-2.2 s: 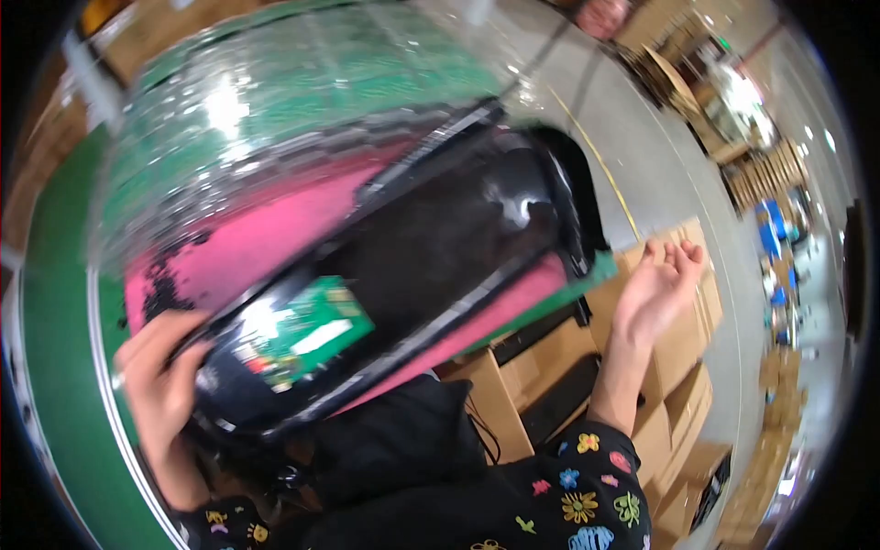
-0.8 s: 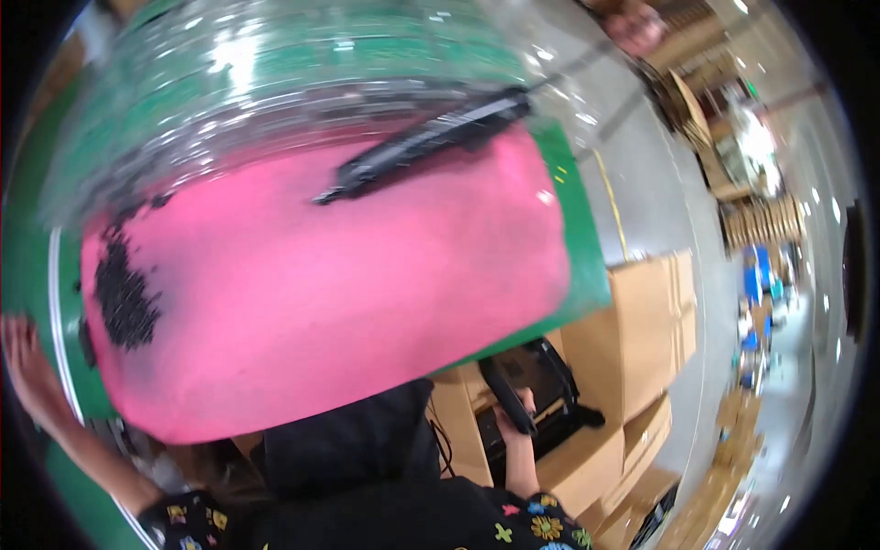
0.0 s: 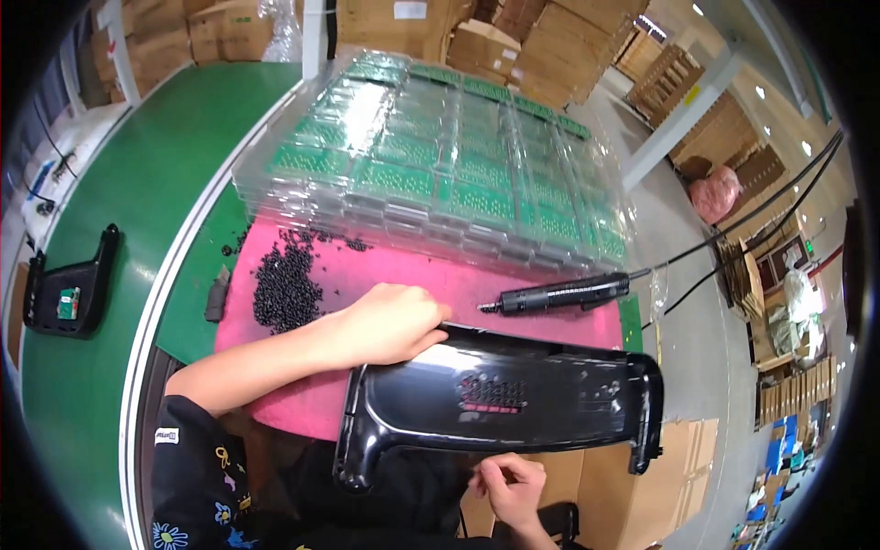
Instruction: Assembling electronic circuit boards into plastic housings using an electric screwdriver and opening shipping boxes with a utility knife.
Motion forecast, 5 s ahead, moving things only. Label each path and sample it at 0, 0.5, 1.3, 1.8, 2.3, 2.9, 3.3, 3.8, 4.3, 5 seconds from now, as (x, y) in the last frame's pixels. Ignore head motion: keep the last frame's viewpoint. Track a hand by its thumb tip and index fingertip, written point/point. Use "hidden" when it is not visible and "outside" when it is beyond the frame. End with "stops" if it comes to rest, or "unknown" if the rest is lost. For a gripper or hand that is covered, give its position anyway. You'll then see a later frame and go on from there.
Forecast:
black plastic housing: (502, 396) (468, 385) (454, 375) stops
green circuit board: hidden (357, 60) (373, 46) (454, 263) (441, 444) (470, 391) (452, 376) (449, 364) stops
left hand: (439, 338)/(435, 324) (396, 325)/(390, 311) (399, 301)/(398, 259) (420, 299)/(445, 291) (398, 444)/(441, 441) (423, 408)/(462, 354) (400, 401)/(424, 350) (402, 389)/(420, 338) (401, 390)/(420, 339) (394, 394)/(418, 339)
right hand: (486, 462)/(482, 468) (466, 175)/(472, 159) (400, 97)/(410, 60) (489, 352)/(524, 257) (471, 462)/(488, 433) (538, 390)/(535, 381) (492, 411)/(507, 362) (491, 393)/(499, 349) unknown

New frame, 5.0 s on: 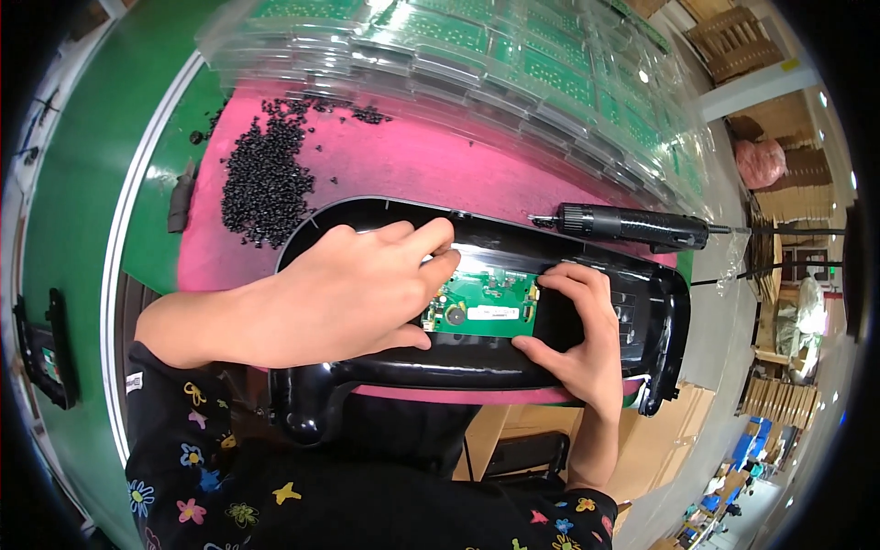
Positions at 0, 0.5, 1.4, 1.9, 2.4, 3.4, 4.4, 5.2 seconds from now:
black electric screwdriver: (630, 227) (631, 223) (663, 344) (682, 456) (674, 457) (688, 343) (670, 308) (655, 409)
small black screws: hidden hidden (497, 305) (517, 315) (517, 309) hidden hidden (504, 312)
left hand: (405, 332)/(446, 261) (303, 173)/(308, 149) (464, 298)/(482, 283) (468, 320)/(488, 290) (471, 315)/(489, 286) (412, 285)/(457, 281) (413, 294)/(451, 286) (444, 295)/(478, 278)
right hand: (527, 340)/(551, 280) (684, 238)/(698, 213) (761, 369)/(767, 276) (734, 524)/(797, 441) (712, 531)/(788, 447) (696, 337)/(712, 287) (648, 331)/(659, 239) (685, 459)/(726, 383)

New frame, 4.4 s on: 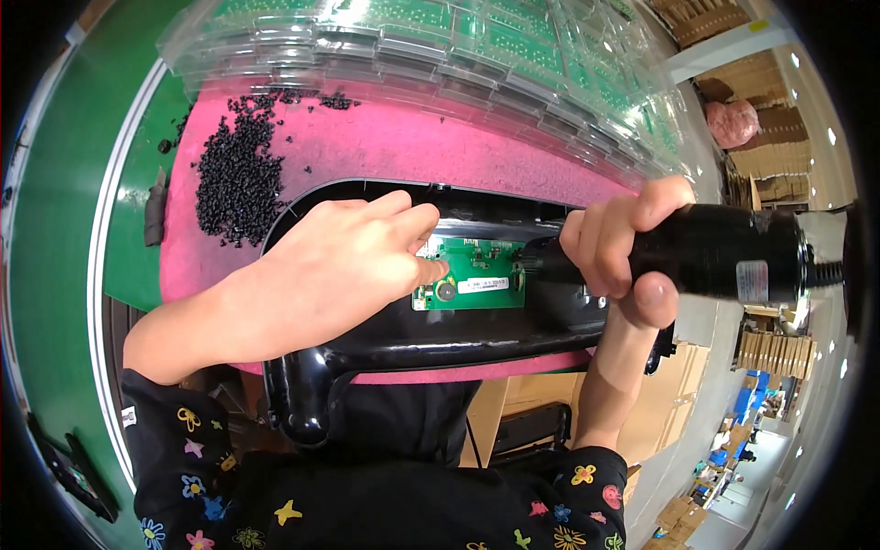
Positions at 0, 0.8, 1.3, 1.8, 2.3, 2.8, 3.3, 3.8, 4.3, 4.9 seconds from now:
black electric screwdriver: (667, 256) (667, 336) (671, 347) (647, 280) (628, 257) (624, 229) (630, 269) (656, 346) (618, 325) (609, 322)
small black screws: hidden (500, 278) (484, 282) hidden hidden hidden hidden (451, 307) hidden hidden
left hand: (401, 276)/(438, 263) (432, 272)/(465, 251) (466, 283)/(483, 252) (426, 194)/(424, 185) (414, 204)/(418, 188) (410, 231)/(420, 210) (415, 255)/(414, 236) (435, 292)/(441, 269) (445, 265)/(417, 246) (435, 260)/(422, 235)
right hand: (647, 283)/(646, 191) (704, 406)/(733, 324) (754, 444)/(785, 362) (651, 310)/(662, 204) (560, 267)/(605, 186) (511, 279)/(529, 167) (612, 316)/(608, 210) (728, 440)/(755, 335) (573, 395)/(603, 291) (499, 419)/(508, 323)

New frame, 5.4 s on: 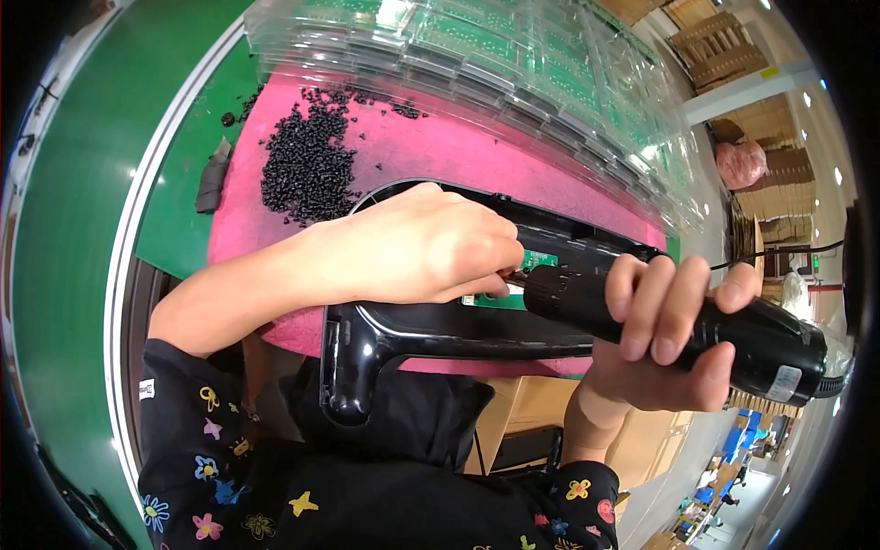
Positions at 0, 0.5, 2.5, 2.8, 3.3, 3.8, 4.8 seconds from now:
black plastic housing: (495, 286) (495, 286) (509, 309) (527, 304) hidden hidden (49, 212)
black plastic housing: (527, 448) (527, 448) (527, 448) (527, 448) (527, 453) (522, 423) (547, 418)
green circuit board: (510, 279) (510, 279) (504, 303) (507, 299) hidden hidden (54, 205)
black electric screwdriver: (667, 324) (690, 364) (648, 228) (622, 214) stops
small black screws: (513, 276) (556, 304) hidden hidden hidden hidden hidden
left hand: (487, 285)/(487, 260) (501, 343)/(519, 265) (454, 243)/(446, 223) (455, 232)/(441, 214) unknown
right hand: (728, 379)/(736, 289) (748, 411)/(766, 347) (694, 233)/(681, 223) (738, 376)/(723, 374) (552, 434)/(556, 442) (478, 390)/(475, 389) (547, 422)/(539, 422)

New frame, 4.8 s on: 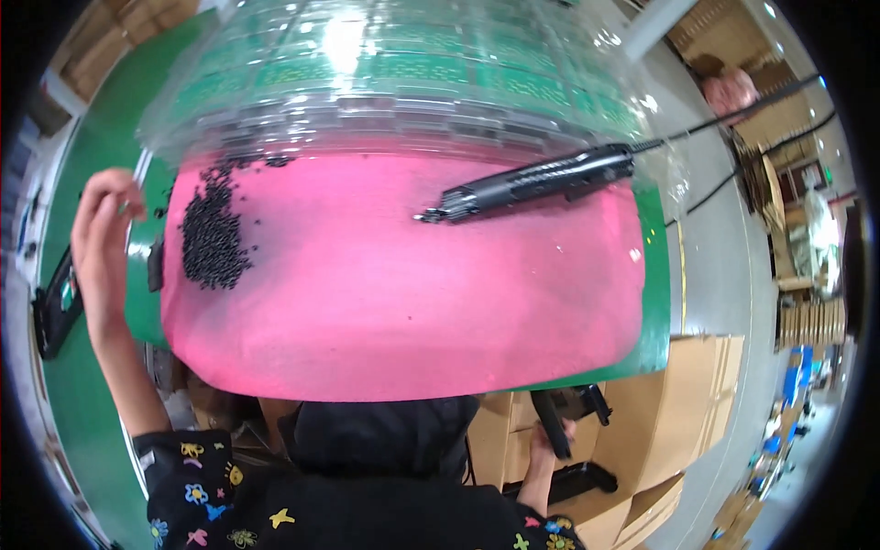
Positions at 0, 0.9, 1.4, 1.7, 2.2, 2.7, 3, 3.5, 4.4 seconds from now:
black plastic housing: (561, 412) (466, 313) (446, 312) (441, 320) (440, 307) (434, 302) stops
green circuit board: hidden outside outside outside outside (357, 224) (375, 354) (388, 411) (409, 318)
left hand: (100, 202)/(114, 188) (353, 257)/(355, 225) (324, 260)/(332, 232) (336, 254)/(334, 242) (343, 238)/(345, 213) (321, 268)/(348, 171) (320, 365)/(379, 332) (339, 422)/(397, 404) (344, 344)/(364, 274)
right hand: (564, 416)/(555, 418) (494, 400)/(482, 404) outside outside outside (416, 389)/(393, 260) (440, 374)/(465, 299) (437, 408)/(452, 391) (481, 360)/(494, 290)

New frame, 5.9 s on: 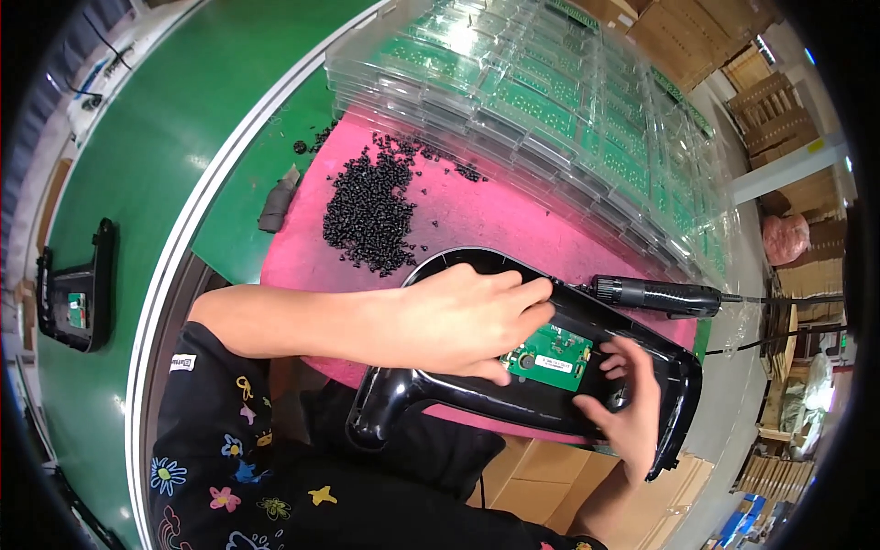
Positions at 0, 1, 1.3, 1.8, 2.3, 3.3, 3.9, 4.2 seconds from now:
black electric screwdriver: (656, 296) (711, 342) (687, 402) (662, 435) (669, 431) (693, 386) (693, 372) (690, 378)
left hand: (499, 359)/(535, 308) (529, 288)/(530, 273) (534, 347)/(539, 316) (517, 384)/(520, 367) (526, 336)/(540, 320) (503, 361)/(495, 344) (499, 355)/(499, 340) (507, 356)/(509, 336)
right hand: (592, 393)/(625, 344) (781, 366)/(773, 314) (759, 470)/(765, 400) (709, 523)/(734, 448) (704, 512)/(729, 423) (704, 391)/(710, 344) (692, 386)/(691, 330) (702, 387)/(699, 339)

